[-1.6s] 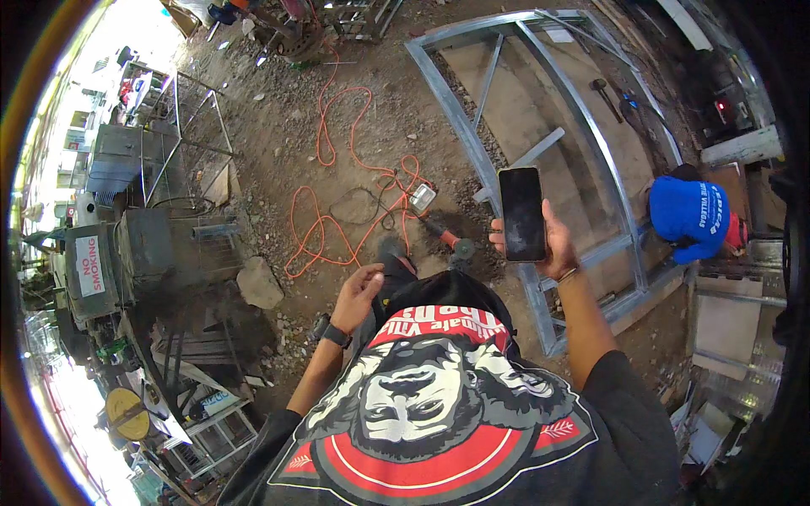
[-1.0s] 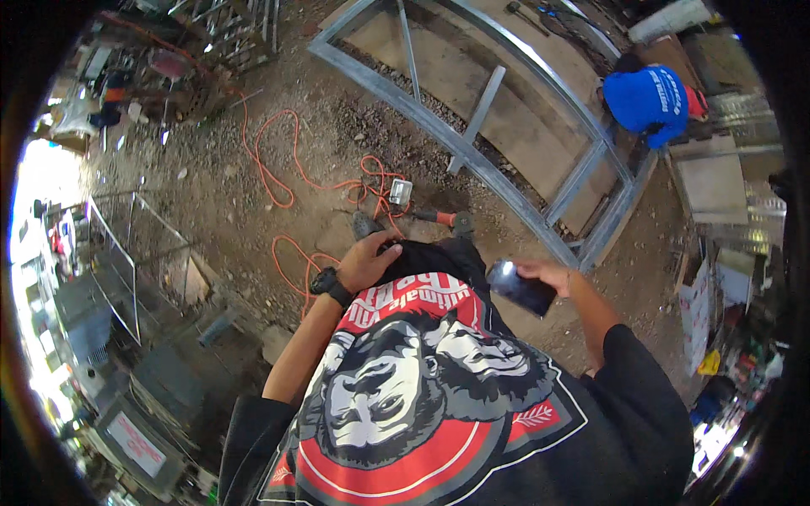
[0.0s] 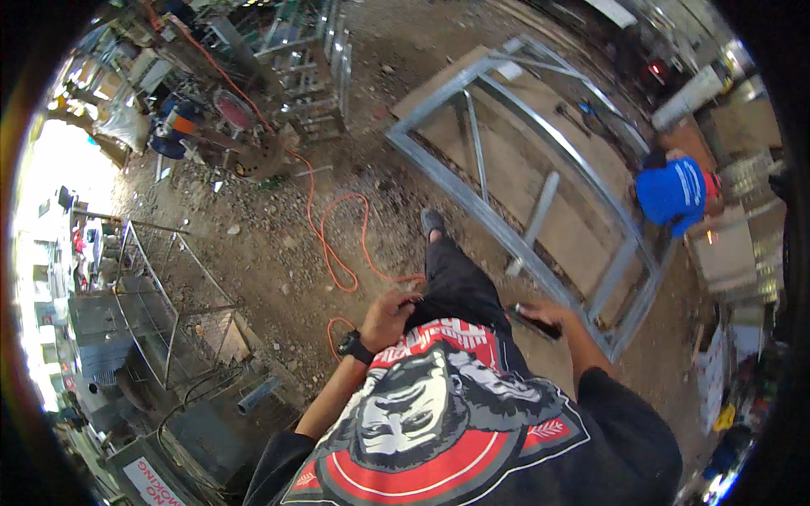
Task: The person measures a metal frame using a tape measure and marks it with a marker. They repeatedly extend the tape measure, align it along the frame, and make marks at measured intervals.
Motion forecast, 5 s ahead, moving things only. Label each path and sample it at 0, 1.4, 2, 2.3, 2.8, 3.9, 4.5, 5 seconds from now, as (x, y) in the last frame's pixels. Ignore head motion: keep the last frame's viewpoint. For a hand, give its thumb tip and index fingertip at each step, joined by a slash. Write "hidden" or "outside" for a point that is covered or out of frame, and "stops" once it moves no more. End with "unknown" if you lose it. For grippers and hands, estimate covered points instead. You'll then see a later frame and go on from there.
left hand: (411, 310)/(418, 297) (345, 62)/(348, 56) (342, 27)/(345, 20) (380, 11)/(389, 7) outside outside outside outside
right hand: (516, 313)/(514, 307) (377, 75)/(378, 82) (358, 33)/(353, 32) (401, 17)/(402, 17) (442, 9)/(439, 11) outside outside outside

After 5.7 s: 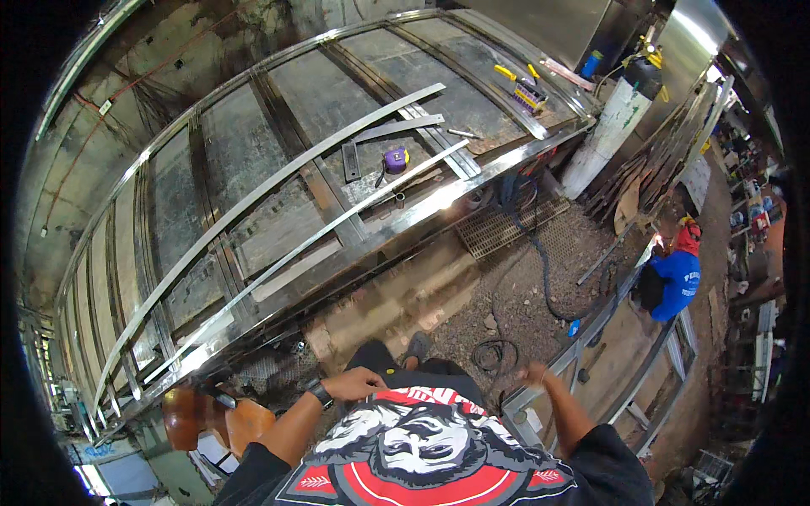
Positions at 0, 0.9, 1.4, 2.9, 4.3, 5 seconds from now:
white marker pen: (464, 134) (464, 134) (464, 123) (426, 131) (422, 111) (428, 171)
left hand: (388, 395)/(387, 393) (380, 192)/(378, 190) (433, 161)/(422, 153) (425, 155)/(430, 164) (390, 141)/(390, 144) (435, 182)/(421, 169)
right hand: (516, 383)/(517, 380) (479, 163)/(477, 155) (464, 144)/(465, 142) (422, 144)/(422, 151) (413, 124)/(402, 122) (440, 188)/(429, 182)

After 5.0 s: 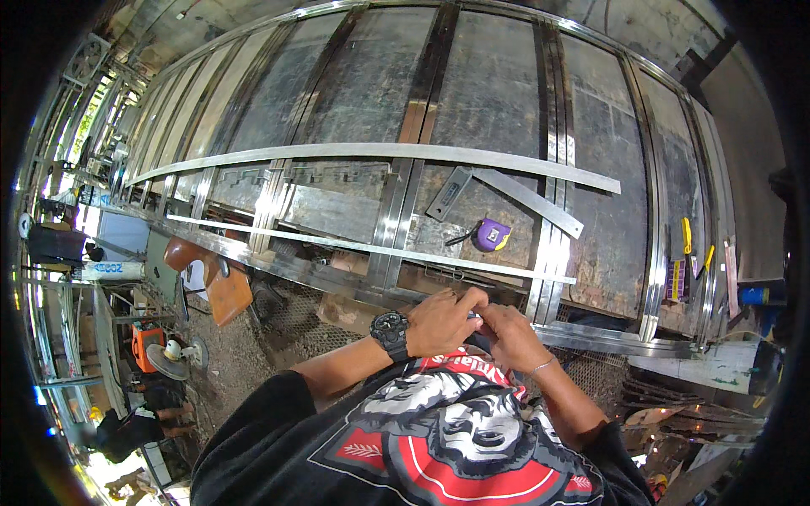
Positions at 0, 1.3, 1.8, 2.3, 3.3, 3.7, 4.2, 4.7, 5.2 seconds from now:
white marker pen: (475, 316) (590, 279) (603, 297) (584, 286) (587, 292) (584, 298) (581, 274) stops
purple and yellow tape measure: (491, 235) (537, 277) (487, 271) (489, 262) (538, 278) (537, 286) (534, 267) stops
left hand: (479, 323)/(482, 296) (545, 289)/(540, 266) (493, 282)/(484, 274) (489, 265)/(482, 262) (522, 276)/(512, 273) (523, 283)/(513, 278) (519, 268)/(512, 265) stops
right hand: (481, 327)/(479, 312) (571, 273)/(578, 260) (585, 287)/(594, 285) (577, 275)/(583, 273) (579, 286)/(586, 278) (573, 294)/(585, 283) (569, 272)/(579, 260) stops

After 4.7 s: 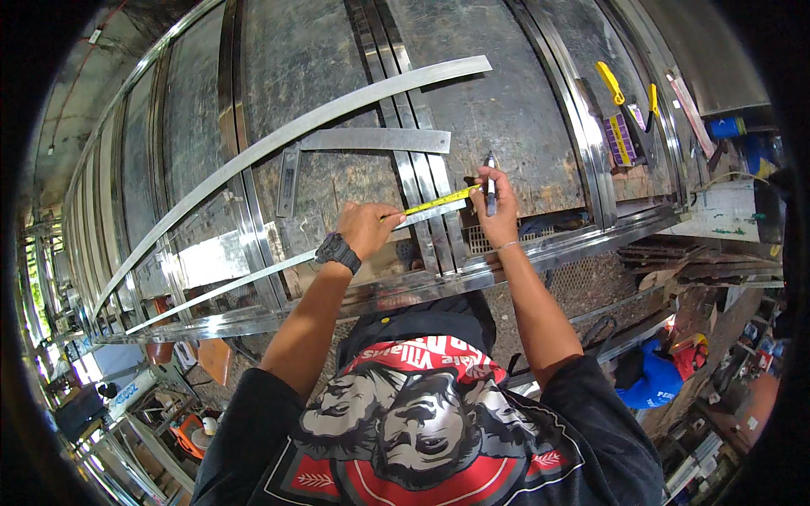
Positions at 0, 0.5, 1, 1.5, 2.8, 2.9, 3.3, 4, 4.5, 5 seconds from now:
white marker pen: (490, 187) (488, 191) (514, 200) (499, 210) (490, 215) (491, 215) (489, 215) (489, 215) (501, 218) (500, 219)
right hand: (473, 192)/(478, 173) (474, 193)/(478, 176) (504, 183)/(492, 179) (460, 202)/(467, 202) (458, 208)/(471, 211) stops

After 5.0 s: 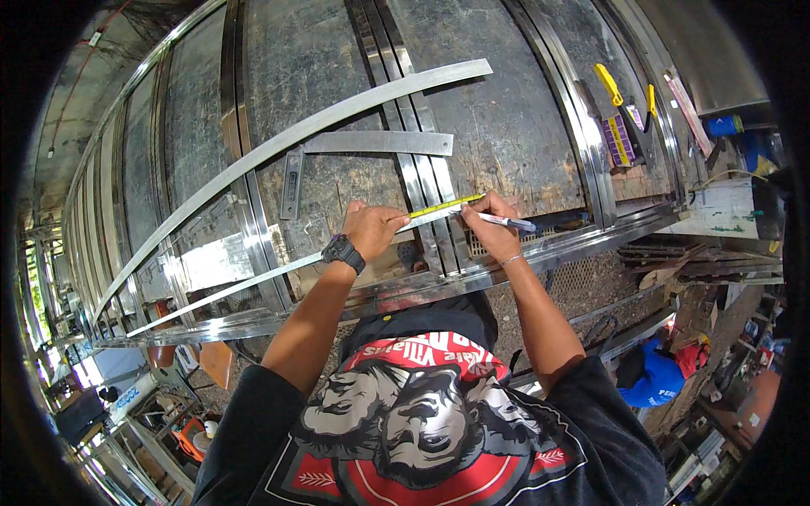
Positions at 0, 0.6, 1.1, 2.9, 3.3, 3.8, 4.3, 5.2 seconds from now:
white marker pen: (502, 220) (492, 227) (479, 229) (477, 232) (477, 228) (483, 225) stops
right hand: (464, 210)/(476, 215) (458, 212)/(468, 215) (449, 214)/(460, 219) stops

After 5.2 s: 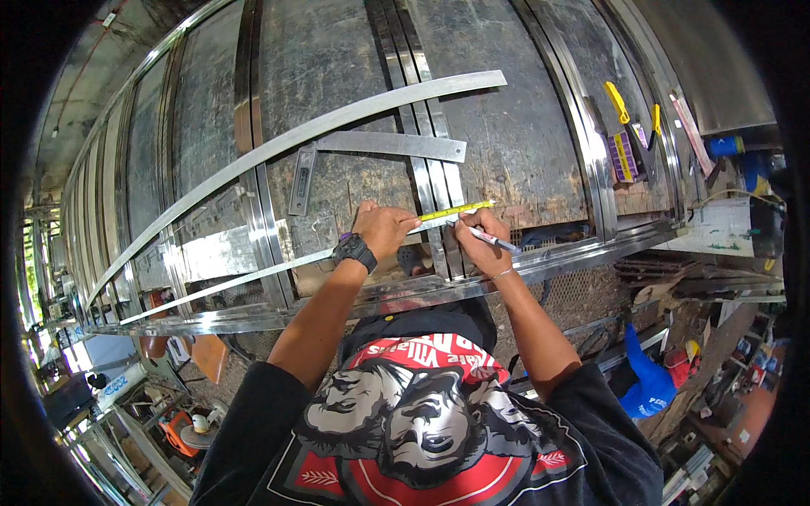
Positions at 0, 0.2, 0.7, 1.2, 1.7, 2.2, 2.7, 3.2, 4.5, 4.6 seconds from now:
white marker pen: (490, 238) (490, 238) (474, 244) (473, 243) (471, 243) (501, 242) (517, 228) (508, 219) (432, 274) (432, 273)
right hand: (457, 223)/(468, 225) (458, 224)/(468, 225) (446, 227)/(456, 228) (445, 226)/(456, 228) (444, 226)/(455, 228) (471, 218)/(475, 219) (505, 207)/(506, 193) (493, 203)/(491, 187) (427, 266)/(432, 249) (425, 263)/(431, 246)

